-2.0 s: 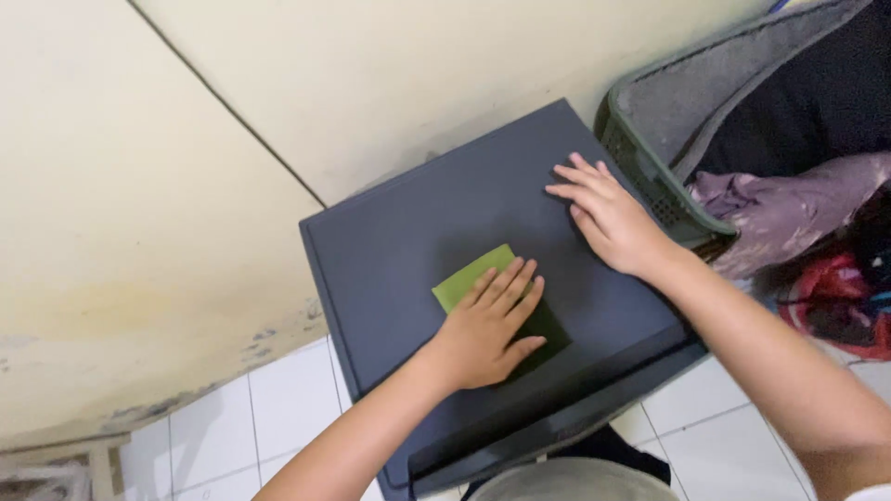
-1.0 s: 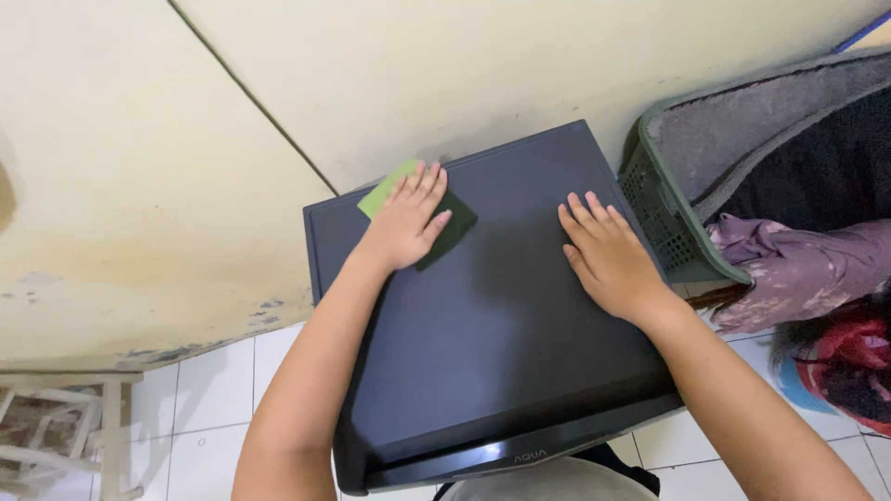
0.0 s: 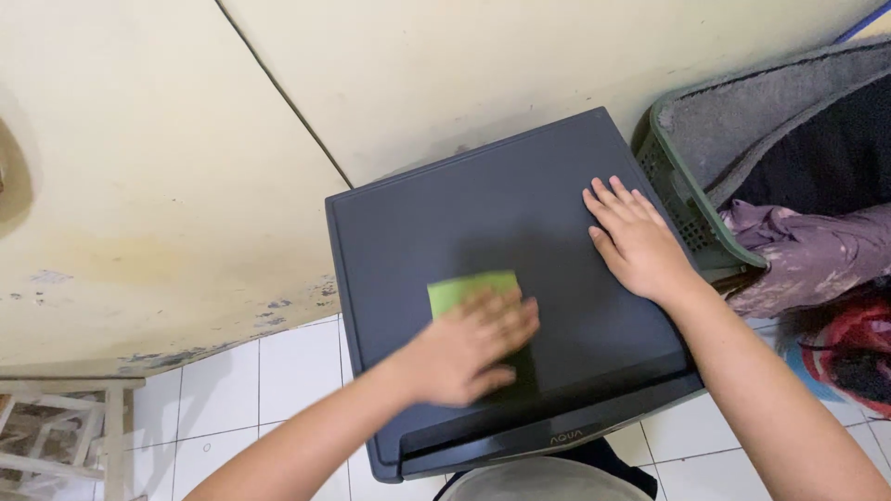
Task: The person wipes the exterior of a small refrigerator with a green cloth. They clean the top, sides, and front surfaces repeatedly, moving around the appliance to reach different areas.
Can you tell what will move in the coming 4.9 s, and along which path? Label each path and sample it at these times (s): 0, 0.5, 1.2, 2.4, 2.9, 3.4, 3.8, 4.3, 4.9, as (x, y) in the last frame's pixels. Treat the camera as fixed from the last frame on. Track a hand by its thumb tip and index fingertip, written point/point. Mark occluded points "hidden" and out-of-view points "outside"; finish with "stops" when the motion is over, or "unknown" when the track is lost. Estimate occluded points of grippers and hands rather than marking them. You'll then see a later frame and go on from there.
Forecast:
green cleaning cloth: (482, 331) (437, 223) (414, 215) (445, 345) (421, 266) (392, 237) (416, 372) (398, 255) (379, 265)
left hand: (514, 376)/(539, 321) (479, 238)/(477, 190) (460, 216)/(446, 172) (482, 391)/(500, 328) (466, 301)/(465, 244) (431, 255)/(430, 202) (450, 421)/(472, 359) (304, 246)/(316, 214) (309, 303)/(317, 262)
right hand: (592, 230)/(583, 196) (592, 232)/(582, 197) (590, 228)/(583, 194) (591, 226)/(585, 193) (592, 226)/(588, 192) (597, 230)/(590, 193) (537, 267)/(524, 226) (371, 275)/(366, 220) (361, 268)/(345, 235)

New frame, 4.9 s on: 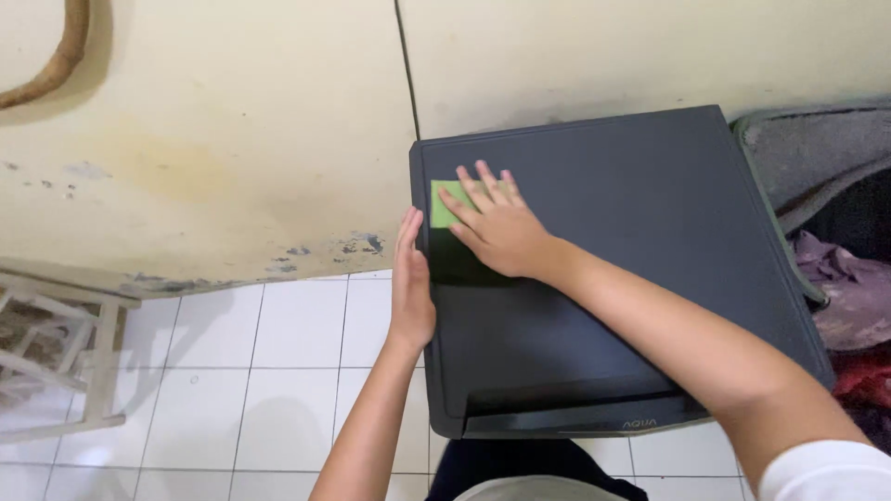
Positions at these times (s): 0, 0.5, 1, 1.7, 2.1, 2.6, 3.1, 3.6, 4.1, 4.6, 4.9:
green cleaning cloth: (471, 230) (424, 239) (410, 299) (428, 288) (430, 257) (423, 248) (409, 245) (410, 217) (443, 278) (462, 355) (393, 202)
left hand: (417, 251)/(419, 212) (433, 243)/(419, 206) (411, 336)/(404, 282) (431, 321)/(433, 277) (445, 289)/(420, 239) (431, 271)/(418, 227) (412, 259)/(407, 224) (418, 237)/(404, 197) (444, 316)/(441, 261) (445, 379)/(465, 376) (400, 221)/(390, 186)
right hand: (453, 229)/(438, 193) (474, 213)/(461, 179) (460, 222)/(456, 185) (422, 252)/(428, 214) (412, 254)/(429, 215) (412, 253)/(436, 218) (413, 246)/(415, 215) (411, 247)/(412, 216) (414, 245)/(411, 209) (407, 243)/(405, 209) (402, 245)/(404, 213)

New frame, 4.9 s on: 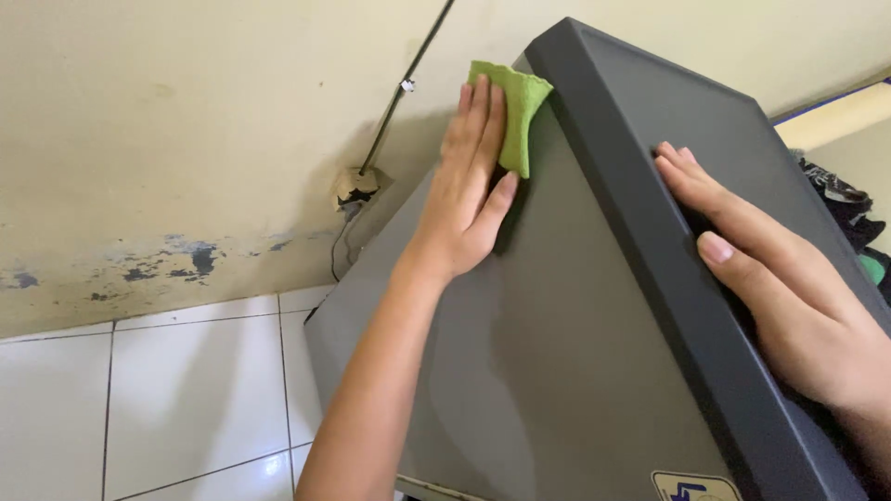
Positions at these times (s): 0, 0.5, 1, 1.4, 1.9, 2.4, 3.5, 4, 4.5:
green cleaning cloth: (504, 139) (581, 334) (604, 426) (488, 181) (567, 330) (542, 315) (545, 407) (540, 388) (742, 238)
left hand: (521, 185)/(502, 102) (573, 385)/(597, 323) (605, 485)/(650, 445) (509, 230)/(499, 154) (561, 385)/(585, 325) (546, 364)/(550, 284) (572, 438)/(534, 354) (561, 410)/(533, 337) (784, 294)/(756, 215)
right hand: (709, 243)/(663, 168) (723, 235)/(681, 156) (706, 230)/(664, 157) (706, 238)/(665, 163) (705, 225)/(664, 150) (697, 234)/(662, 163) (686, 241)/(653, 172) (692, 252)/(657, 183) outside/(863, 196)

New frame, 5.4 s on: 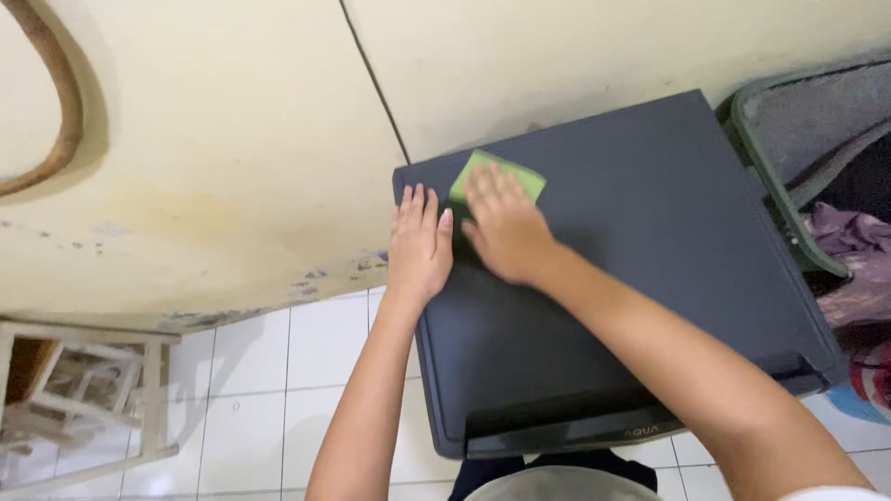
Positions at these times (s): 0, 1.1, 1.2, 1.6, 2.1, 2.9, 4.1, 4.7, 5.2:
green cleaning cloth: (494, 206) (600, 280) (594, 315) (752, 179) (667, 121) (728, 177) (733, 215) (718, 227) (714, 209)
left hand: (448, 212)/(428, 189) (489, 211)/(474, 177) (493, 210)/(479, 177) (614, 190)/(612, 161) (686, 132)/(665, 95) (701, 118)/(687, 89) (702, 115)/(678, 90) (699, 113)/(678, 88) (700, 117)/(685, 91)
right hand: (461, 226)/(464, 180) (579, 296)/(594, 246) (580, 327)/(575, 278) (757, 217)/(762, 185) (681, 122)/(663, 96) (742, 172)/(709, 137) (753, 210)/(708, 179) (737, 223)/(697, 193) (731, 201)/(693, 172)

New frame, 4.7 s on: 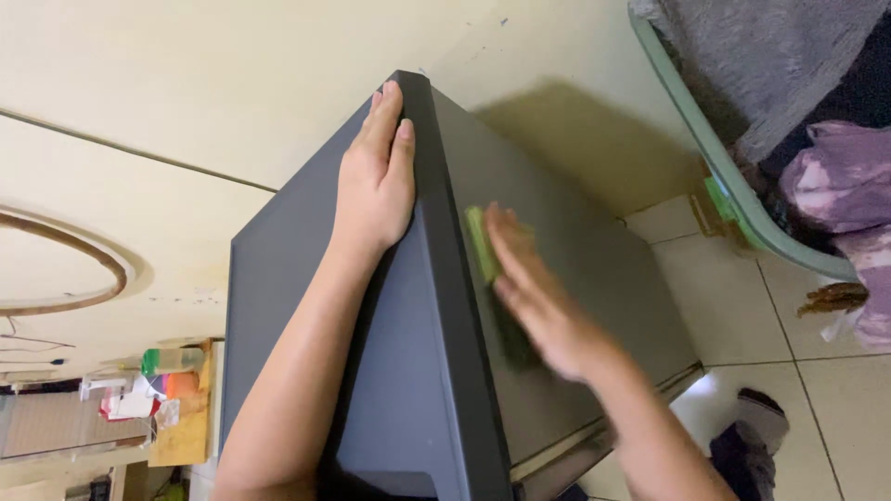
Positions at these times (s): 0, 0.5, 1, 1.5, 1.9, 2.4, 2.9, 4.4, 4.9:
green cleaning cloth: (498, 283) (500, 252) (502, 207) (503, 201) (557, 232) (566, 224) (553, 229) (479, 293) (448, 272)
left hand: (401, 126)/(394, 85) (413, 127)/(405, 86) (416, 124)/(410, 82) (414, 119)/(407, 79) (412, 114)/(404, 74) (409, 117)/(400, 79) (399, 116)/(389, 74) (383, 135)/(378, 93) (348, 132)/(347, 97)
right hand: (508, 282)/(499, 221) (505, 244)/(494, 187) (501, 200)/(502, 152) (499, 194)/(499, 149) (552, 212)/(553, 187) (566, 212)/(566, 191) (554, 227)/(552, 196) (474, 289)/(486, 236) (444, 279)/(459, 219)

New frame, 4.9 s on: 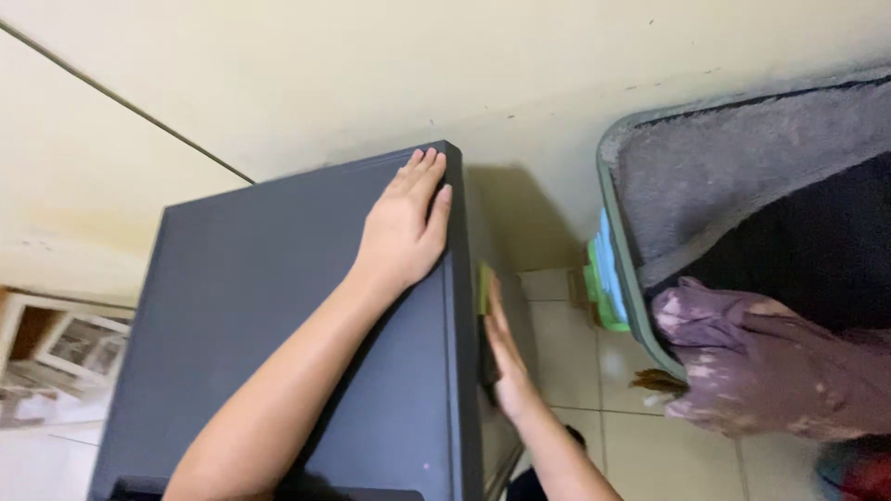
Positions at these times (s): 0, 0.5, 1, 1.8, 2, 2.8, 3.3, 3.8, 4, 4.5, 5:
green cleaning cloth: (487, 320) (439, 188) (417, 317) (394, 326) (436, 210) (419, 176) (317, 379) (349, 259) (385, 254) (306, 321) (341, 428)
left hand: (449, 192)/(445, 159) (355, 204)/(353, 165) (316, 207)/(315, 158) (321, 212)/(321, 168) (326, 217)/(322, 172) (327, 217)/(322, 176) (306, 217)/(313, 184) (288, 220)/(307, 194) (290, 218)/(310, 198) (269, 233)/(279, 222) (253, 350)/(247, 299)
right hand: (498, 328)/(491, 275) (419, 194)/(420, 141) (381, 346)/(371, 274) (364, 365)/(338, 297) (400, 234)/(388, 179) (387, 206)/(379, 162) (289, 434)/(271, 376) (315, 289)/(307, 235) (353, 274)/(348, 221) (275, 321)/(274, 294) (315, 461)/(316, 410)

